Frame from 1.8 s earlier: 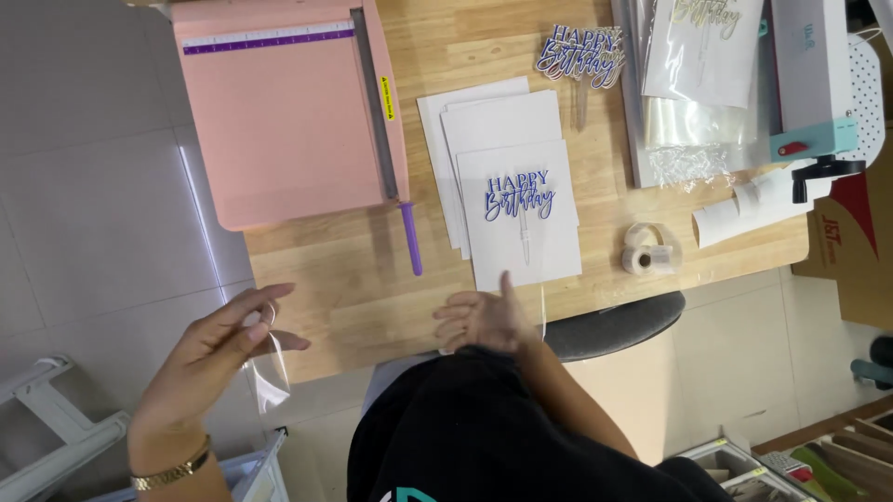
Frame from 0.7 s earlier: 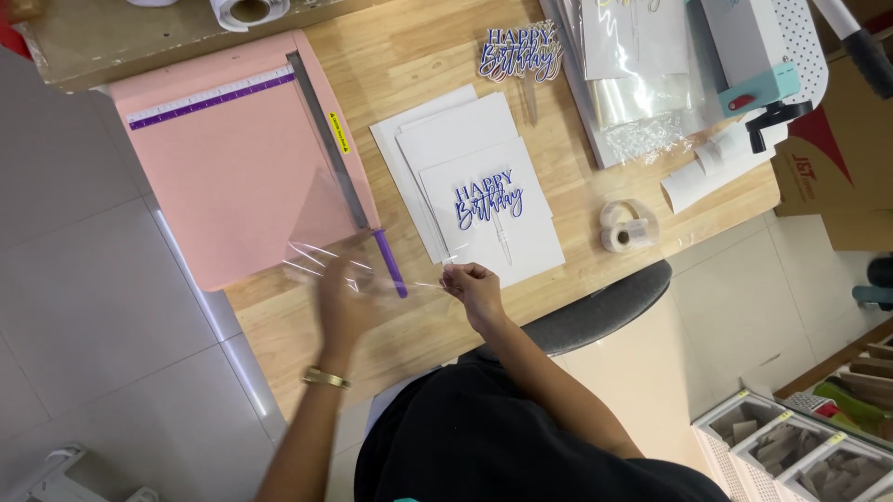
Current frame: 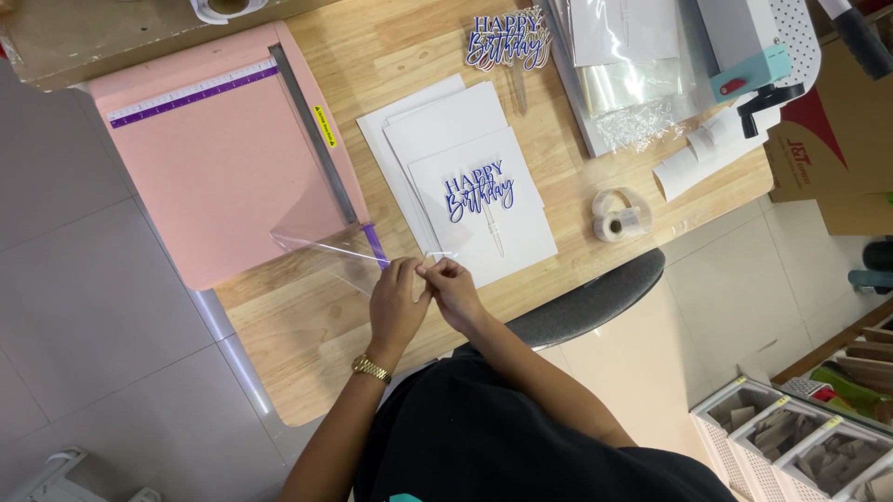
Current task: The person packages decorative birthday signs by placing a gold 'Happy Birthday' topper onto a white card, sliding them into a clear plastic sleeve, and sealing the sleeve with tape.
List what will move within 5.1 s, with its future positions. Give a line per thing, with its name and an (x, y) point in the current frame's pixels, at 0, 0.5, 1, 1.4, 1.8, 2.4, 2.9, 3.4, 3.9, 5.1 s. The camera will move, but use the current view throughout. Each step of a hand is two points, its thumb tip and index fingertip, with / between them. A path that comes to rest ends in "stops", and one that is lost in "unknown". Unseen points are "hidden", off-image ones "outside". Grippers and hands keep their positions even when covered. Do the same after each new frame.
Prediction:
clear plastic sleeve: (360, 245) (367, 230) (366, 221) (396, 217) (436, 216) (344, 232) (300, 219) (274, 202) (329, 206) (352, 242)
left hand: (432, 287)/(421, 263) (401, 302)/(411, 263) (372, 277)/(378, 266) (390, 290)/(399, 260) (409, 303)/(430, 275) (351, 309)/(367, 275) (279, 299)/(281, 244) (288, 285)/(272, 250) (366, 291)/(348, 263) (393, 309)/(394, 272)
right hand: (417, 266)/(428, 275) (430, 257)/(448, 271) (411, 284)/(436, 291) (398, 299)/(397, 304) (397, 275)/(394, 247) (384, 307)/(372, 295) (497, 153)/(478, 127) (496, 168)/(490, 140) (511, 162)/(504, 131) (502, 139)/(502, 132)

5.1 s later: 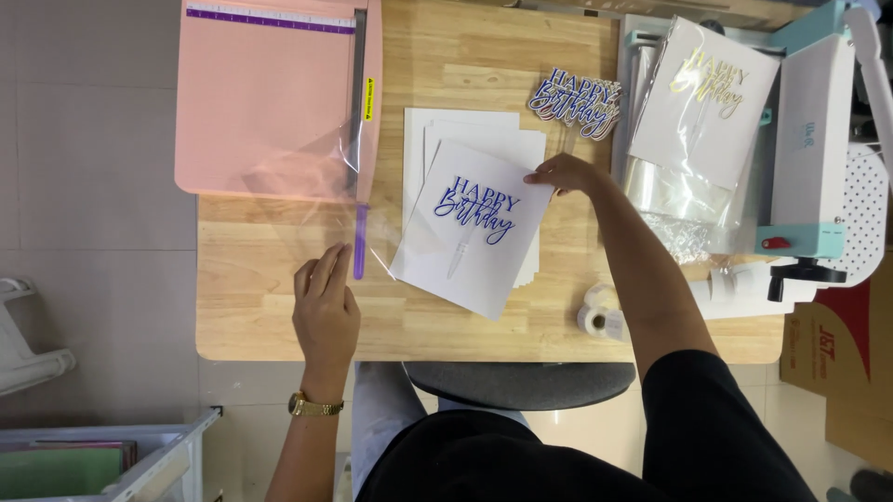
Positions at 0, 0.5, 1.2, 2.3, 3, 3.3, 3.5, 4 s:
clear plastic sleeve: (324, 202) (296, 180) (298, 179) (296, 156) (288, 155) (295, 145) stops
white card with blue Happy Birthday topper and brown back: (472, 227) (505, 259) (424, 334) (411, 281) (386, 264) (386, 257) stops
left hand: (331, 284)/(349, 249) (327, 273)/(347, 231) (336, 281)/(360, 252) (317, 275)/(324, 260) (320, 268)/(322, 258) (312, 256)/(314, 254) (305, 239)/(307, 247) (325, 248)/(326, 242)
right hand: (527, 183)/(532, 179) (581, 289)/(587, 254) (484, 402)/(492, 372) (440, 352)/(459, 340) (337, 293)/(330, 278) (342, 288)/(331, 271) (342, 287)/(332, 270) (343, 282)/(332, 264)

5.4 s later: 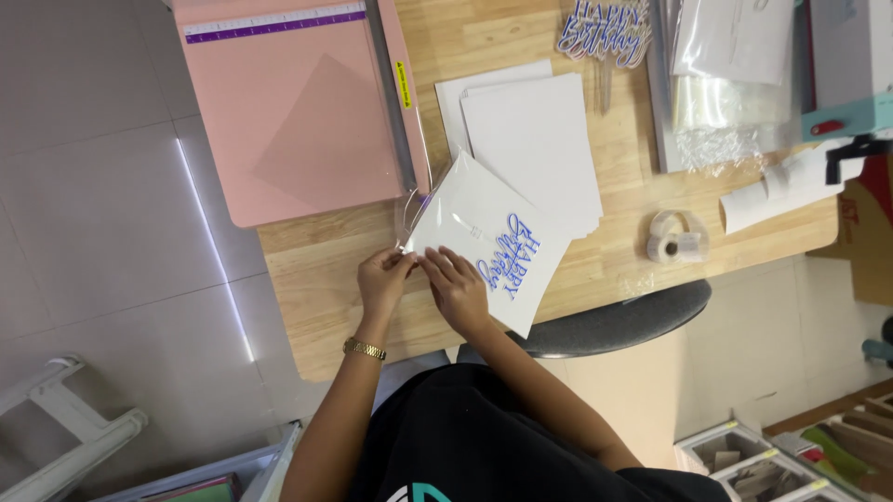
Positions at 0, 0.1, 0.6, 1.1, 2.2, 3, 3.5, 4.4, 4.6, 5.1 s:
clear plastic sleeve: (349, 156) (356, 159) (367, 149) (429, 197) (492, 270) (517, 291) (522, 305) (533, 314) (536, 313) (545, 333)
white card with blue Happy Birthday topper and brown back: (488, 243) (487, 252) (485, 257) (537, 320) (566, 370) (571, 371) (566, 372) (560, 359) stops
left hand: (419, 255)/(411, 250) (414, 255)/(410, 254) (403, 251)/(402, 251) (425, 288)/(421, 277) (464, 351)/(466, 347) (504, 386)/(501, 385) (517, 401)/(469, 375) (526, 396)/(487, 371) (517, 388)/(492, 371) (521, 410)/(513, 393)
right hand: (430, 273)/(418, 258) (428, 276)/(417, 263) (480, 165)/(481, 158) (538, 202)/(519, 197) (592, 286)/(581, 287) (619, 313)/(603, 316) (607, 342)/(596, 306) (611, 311)/(612, 276) (612, 311)/(602, 289) (620, 337)/(604, 320)

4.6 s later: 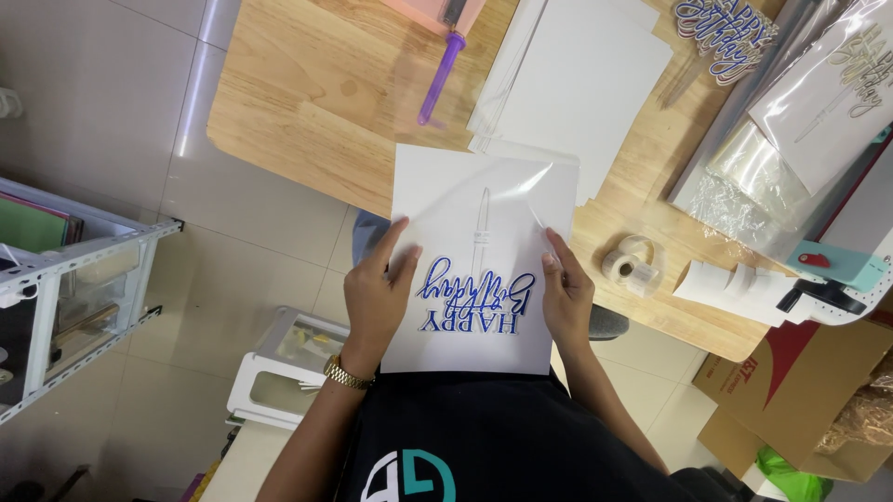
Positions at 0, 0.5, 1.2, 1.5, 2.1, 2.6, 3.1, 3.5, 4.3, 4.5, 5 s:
clear plastic sleeve: (483, 206) (478, 228) (466, 262) (460, 289) (462, 292) (464, 293) (475, 301) (496, 274) (516, 262) (520, 251) (577, 197)
white card with blue Happy Birthday topper and brown back: (477, 261) (476, 261) (465, 278) (461, 299) (463, 295) (466, 288) (475, 293) (496, 273) (516, 261) (520, 249) (576, 200)
left hand: (417, 253)/(405, 222) (406, 279)/(409, 257) (398, 353)/(402, 341) (398, 379)/(403, 361) (399, 387)/(403, 370) (394, 339)/(399, 322) (416, 347)/(408, 313) (423, 268)/(428, 256) (449, 244)/(452, 234) (455, 232)/(459, 228) (537, 128)/(540, 128)
right hand: (548, 260)/(553, 237) (540, 280)/(538, 258) (536, 352)/(530, 330) (539, 373)/(531, 351) (538, 390)/(531, 366) (554, 341)/(547, 330) (575, 330)/(563, 321) (589, 308)/(588, 268) (606, 274)/(606, 270) (612, 267)/(611, 264) (675, 206)/(669, 198)

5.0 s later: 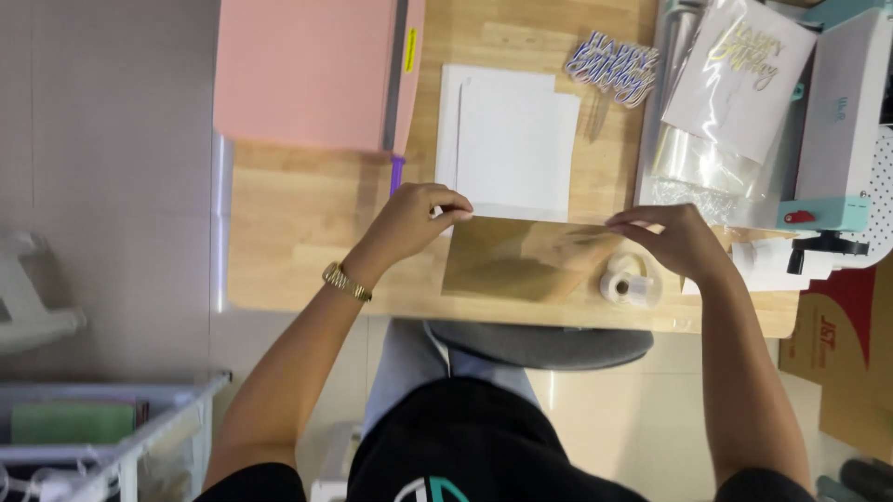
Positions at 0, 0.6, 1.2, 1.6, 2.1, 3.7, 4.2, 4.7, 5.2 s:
clear plastic sleeve: (527, 255) (516, 230) (512, 227) (514, 229) (513, 230) (516, 235) (524, 177) (524, 177) (514, 226)
white card with blue Happy Birthday topper and brown back: (527, 258) (515, 235) (512, 231) (514, 230) (513, 233) (516, 238) (524, 178) (524, 178) (514, 228)
left hand: (468, 219)/(472, 217) (473, 158)/(478, 158) (468, 155)/(472, 155) (468, 157)/(466, 161) (479, 171)/(481, 160) (492, 166)/(499, 154) (454, 197)/(469, 212) (487, 182)/(496, 168) (477, 179)/(473, 139)
right hand: (616, 233)/(610, 227) (578, 176)/(571, 175) (569, 176)/(568, 175) (570, 175)/(570, 173) (556, 178)/(557, 161) unknown

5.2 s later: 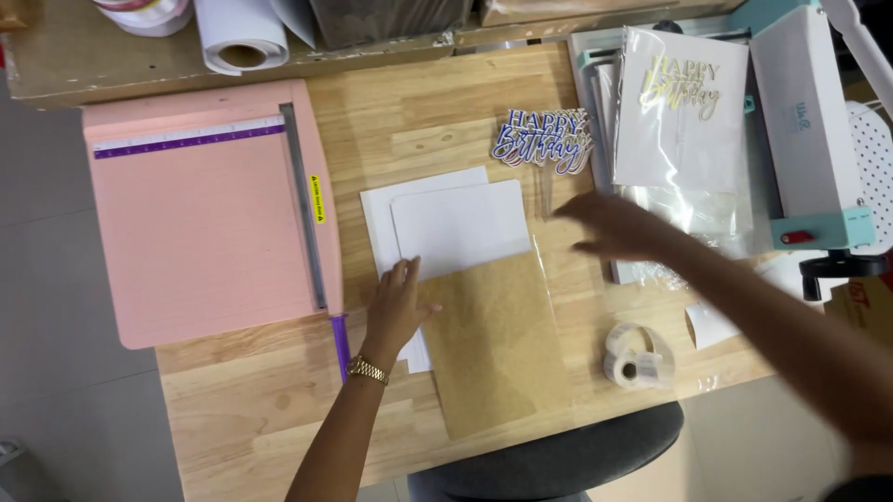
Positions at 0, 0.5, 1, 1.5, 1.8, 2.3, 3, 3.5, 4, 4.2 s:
clear plastic sleeve: (493, 342) (493, 352) (498, 352) (501, 328) (515, 279) (478, 317) (476, 317) (498, 352) (474, 355) (476, 355)
white card with blue Happy Birthday topper and brown back: (493, 344) (492, 356) (497, 356) (500, 333) (515, 279) (479, 317) (476, 317) (497, 356) (474, 359) (475, 359)
left hand: (436, 308)/(419, 264) (439, 302)/(432, 289) (442, 289)/(446, 287) (464, 311)/(467, 311) (419, 318)/(454, 317) (355, 333)/(390, 339) (388, 334)/(403, 333) (429, 307)/(431, 305) (415, 283)/(418, 282) (413, 287)/(417, 283)
right hand: (572, 245)/(560, 209) (497, 284)/(501, 255) (520, 283)/(517, 277) (575, 293)/(590, 304) (611, 281)/(610, 280) outside (565, 294)/(551, 287) (564, 285)/(554, 282) (507, 273)/(506, 271) (514, 274)/(511, 272)

